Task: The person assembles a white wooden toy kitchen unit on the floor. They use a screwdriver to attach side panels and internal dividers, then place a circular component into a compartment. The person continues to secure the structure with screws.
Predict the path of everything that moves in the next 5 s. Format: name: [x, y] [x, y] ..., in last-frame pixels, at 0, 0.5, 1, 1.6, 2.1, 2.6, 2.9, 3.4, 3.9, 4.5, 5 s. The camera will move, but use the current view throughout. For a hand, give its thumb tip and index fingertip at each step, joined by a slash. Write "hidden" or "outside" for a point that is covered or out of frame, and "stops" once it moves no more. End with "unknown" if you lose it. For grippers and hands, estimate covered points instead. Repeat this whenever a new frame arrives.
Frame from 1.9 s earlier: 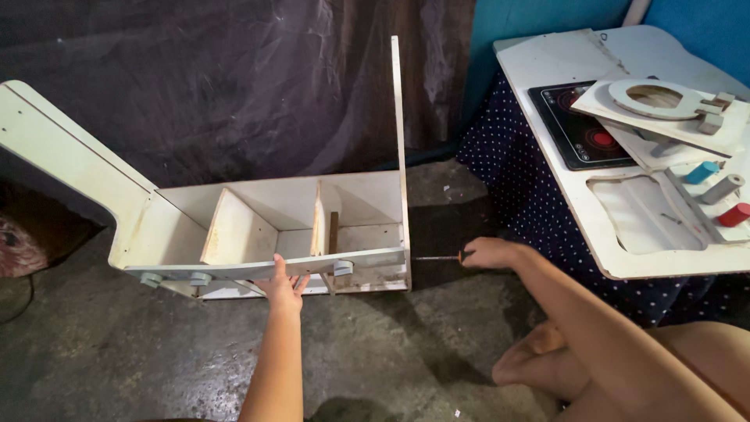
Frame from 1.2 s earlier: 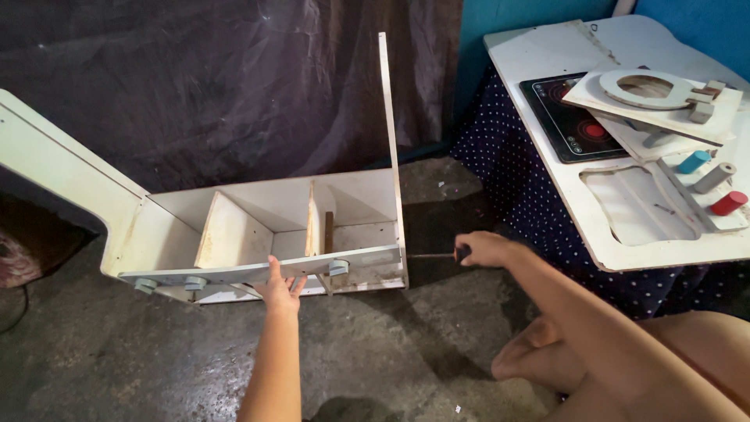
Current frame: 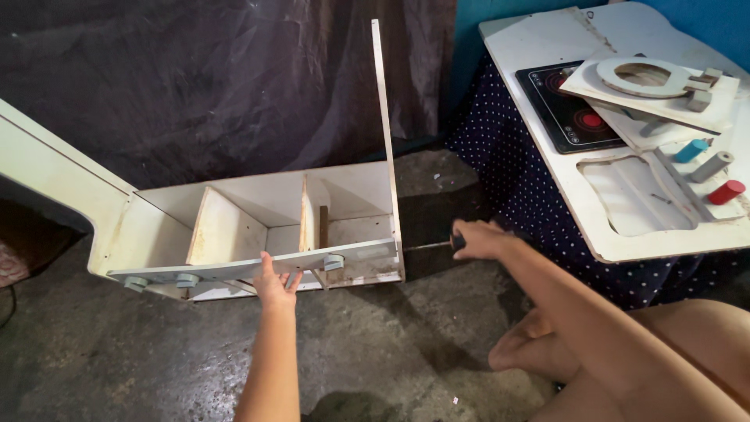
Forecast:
screwdriver with orange and black handle: [454, 243] [454, 244] [453, 243] [454, 245] [452, 245] [452, 245] [454, 244] [470, 237] [419, 251] [461, 240] [455, 252]
left hand: [264, 253]/[268, 257] [264, 253]/[266, 260] [265, 255]/[264, 264] [262, 256]/[263, 262] [264, 255]/[254, 279] [264, 255]/[254, 277] [264, 256]/[258, 274] [263, 257]/[255, 275] [262, 257]/[256, 274] [264, 254]/[255, 273] [261, 258]/[260, 270]
right hand: [458, 255]/[458, 237] [463, 254]/[457, 242] [460, 251]/[453, 246] [459, 256]/[453, 246] [458, 256]/[455, 242] [458, 255]/[454, 241] [459, 253]/[455, 247] [466, 248]/[473, 246] [402, 264]/[403, 255] [462, 254]/[466, 256] [456, 264]/[454, 255]

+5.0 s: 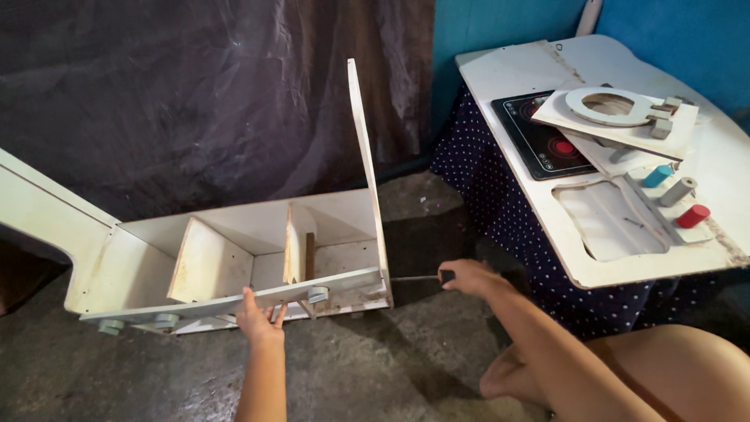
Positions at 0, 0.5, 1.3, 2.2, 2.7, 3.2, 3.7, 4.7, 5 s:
right hand: [443, 289]/[441, 280] [444, 287]/[440, 277] [443, 282]/[443, 269] [448, 278]/[445, 261] [448, 279]/[446, 271] [454, 280]/[449, 264] [451, 275]/[448, 262] stops

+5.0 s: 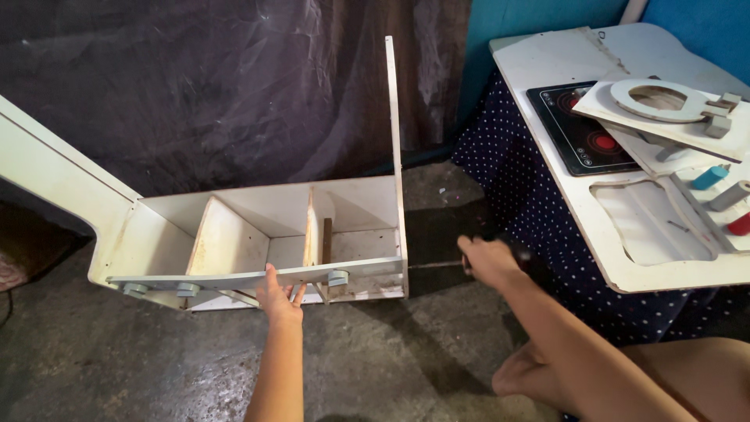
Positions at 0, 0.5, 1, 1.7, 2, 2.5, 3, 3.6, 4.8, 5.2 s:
screwdriver with orange and black handle: [464, 263] [463, 265] [463, 262] [478, 254] [438, 261] [429, 260] [429, 262] [429, 260] [477, 239] [731, 218]
long grey panel with knobs: [259, 280] [258, 279] [258, 278] [259, 278] [261, 278] [260, 278] [259, 278] [257, 279] [220, 282] [308, 178]
left hand: [271, 266]/[264, 278] [271, 266]/[262, 279] [269, 264]/[274, 272] [269, 266]/[272, 273] [270, 264]/[278, 274] [270, 265]/[276, 272] [269, 264]/[274, 273] [268, 265]/[271, 276] [271, 277]/[253, 288] [400, 247]/[333, 213]
right hand: [468, 267]/[467, 251] [467, 276]/[467, 258] [457, 285]/[470, 266] [468, 277]/[483, 272] [421, 261]/[420, 262] [413, 269]/[414, 266] [413, 266]/[414, 274] [415, 267]/[412, 269] [453, 246]/[457, 252] [701, 197]/[698, 201]

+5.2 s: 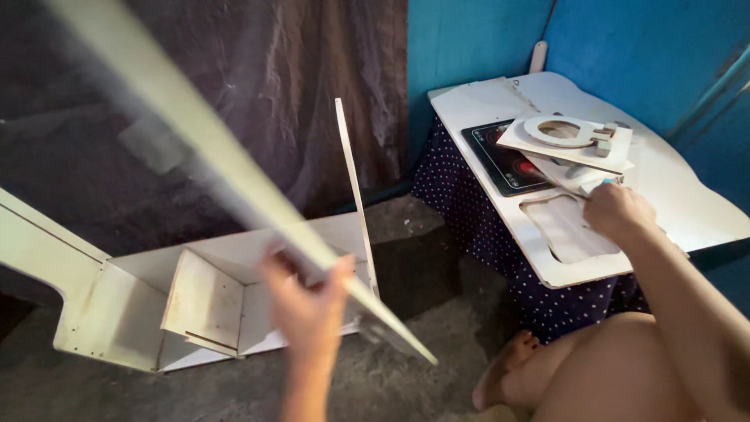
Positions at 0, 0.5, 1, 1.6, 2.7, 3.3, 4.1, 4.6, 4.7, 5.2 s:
screwdriver with orange and black handle: [615, 217] [580, 207] [588, 205] [566, 193] [478, 193] [349, 265] [276, 289] [279, 329] [296, 334] [292, 373]
long grey panel with knobs: [264, 211] [501, 217] [505, 203] [506, 198] [501, 170] stops
plain white divider panel: [205, 302] [205, 302] [205, 302] [205, 302] [205, 302] [205, 302] [191, 296] [194, 294] [195, 295] [203, 312]
white divider panel with brown strip: [286, 276] [286, 276] [286, 276] [286, 276] [286, 276] [286, 276] [281, 280] [287, 318] [294, 329] [293, 362]
left hand: [348, 263]/[289, 241] [518, 188]/[479, 193] [532, 175]/[486, 183] [529, 167]/[490, 175] [142, 311]/[120, 312] [84, 355]/[76, 361] [193, 317]/[177, 309] [193, 314]/[183, 308] [192, 316]/[182, 308] [205, 334]/[194, 324]
right hand: [591, 203]/[591, 207] [582, 210]/[581, 208] [580, 210]/[585, 208] [542, 196]/[549, 202] [467, 201]/[481, 193] [346, 280]/[353, 272] [275, 291]/[282, 280] [285, 333]/[294, 309] [297, 344]/[304, 323] [296, 383]/[302, 362]

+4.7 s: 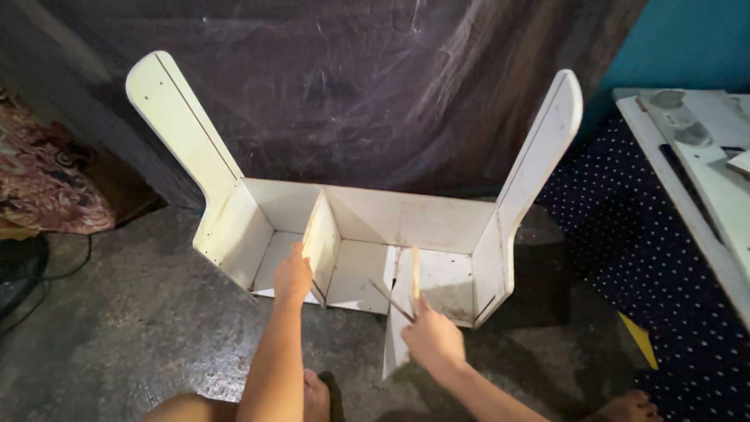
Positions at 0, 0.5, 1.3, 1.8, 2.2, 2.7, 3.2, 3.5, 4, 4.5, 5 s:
screwdriver with orange and black handle: [411, 319] [402, 359] [516, 358] [515, 365] [515, 366] [504, 369] [506, 368] [501, 374] [492, 387] [481, 360] [409, 319]
plain white divider panel: [321, 245] [325, 263] [332, 354] [392, 342] [404, 343] [405, 304] [403, 291] [393, 289] [400, 256] [409, 238] [409, 238]
white divider panel with brown strip: [405, 311] [400, 345] [496, 384] [500, 379] [497, 381] [491, 375] [491, 374] [488, 373] [478, 360] [467, 347] [390, 346]
left hand: [307, 259]/[299, 248] [314, 280]/[306, 267] [304, 325]/[295, 308] [372, 332]/[362, 317] [386, 341]/[377, 331] [389, 319]/[379, 308] [397, 325]/[380, 317] [389, 333]/[381, 336] [397, 298]/[389, 291] [422, 336]/[395, 320] [384, 361]/[379, 362]
right hand: [412, 330]/[420, 309] [406, 372]/[412, 350] [513, 382]/[514, 360] [514, 385]/[515, 368] [512, 385]/[514, 367] [502, 385]/[503, 363] [501, 387]/[501, 360] [498, 391]/[499, 368] [491, 396]/[493, 359] [481, 372]/[482, 343] [401, 336]/[403, 344]

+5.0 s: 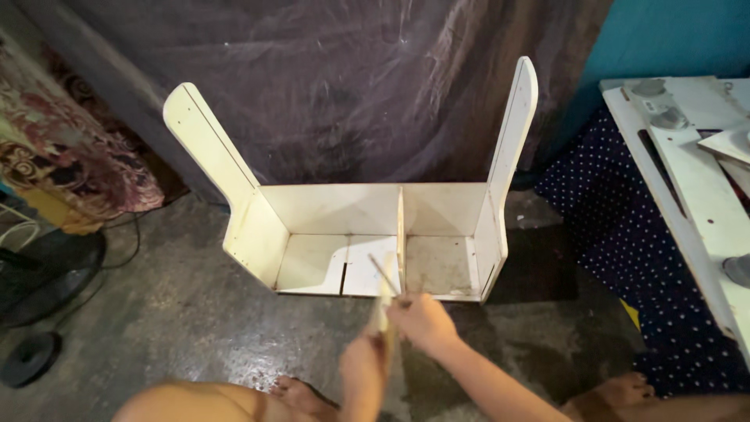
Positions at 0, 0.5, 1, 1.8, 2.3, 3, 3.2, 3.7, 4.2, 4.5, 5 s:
screwdriver with orange and black handle: [400, 297] [518, 248] [507, 249] [503, 262] [504, 259] [519, 234] [516, 257] [527, 296] outside outside outside
white divider panel with brown strip: [384, 322] [306, 293] [310, 301] [323, 275] [330, 257] [337, 236] stops
white panel with round window door: [730, 143] [730, 143] [730, 143] [730, 143] [730, 143] [730, 143] [730, 143] [730, 143] [730, 143] outside outside
white wooden toy kitchen frame: [373, 231] [373, 231] [362, 232] [374, 228] [367, 224] [369, 218] stops
left hand: [382, 340]/[377, 342] [301, 299]/[295, 308] [299, 316]/[293, 326] [324, 299]/[319, 299] [329, 285]/[320, 292] [345, 260]/[323, 261] [370, 272]/[341, 271] [412, 229]/[412, 215] [411, 240]/[415, 222] [424, 239]/[425, 214] [502, 224]/[495, 193]
right hand: [392, 310]/[395, 319] [500, 251]/[521, 253] [490, 255]/[504, 255] [493, 263]/[503, 268] [495, 262]/[506, 265] [503, 242]/[518, 239] [498, 269]/[510, 266] [504, 283]/[506, 290] outside outside outside

